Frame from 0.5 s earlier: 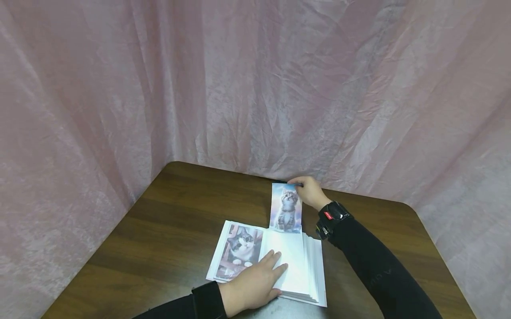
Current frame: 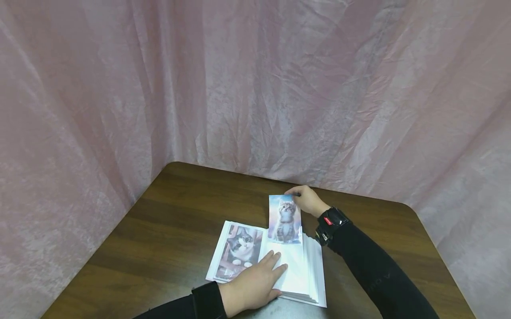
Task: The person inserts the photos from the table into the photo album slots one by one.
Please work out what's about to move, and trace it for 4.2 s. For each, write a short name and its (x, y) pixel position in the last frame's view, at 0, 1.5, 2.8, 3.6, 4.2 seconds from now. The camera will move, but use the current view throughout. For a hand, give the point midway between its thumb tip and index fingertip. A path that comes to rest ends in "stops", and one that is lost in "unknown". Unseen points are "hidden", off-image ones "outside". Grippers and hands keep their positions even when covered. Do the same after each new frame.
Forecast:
gray kitten photo with pastel sky background: (285, 219) (285, 245) (284, 256) (283, 259) hidden
right hand: (286, 195) (284, 218) (277, 226) (277, 229) unknown

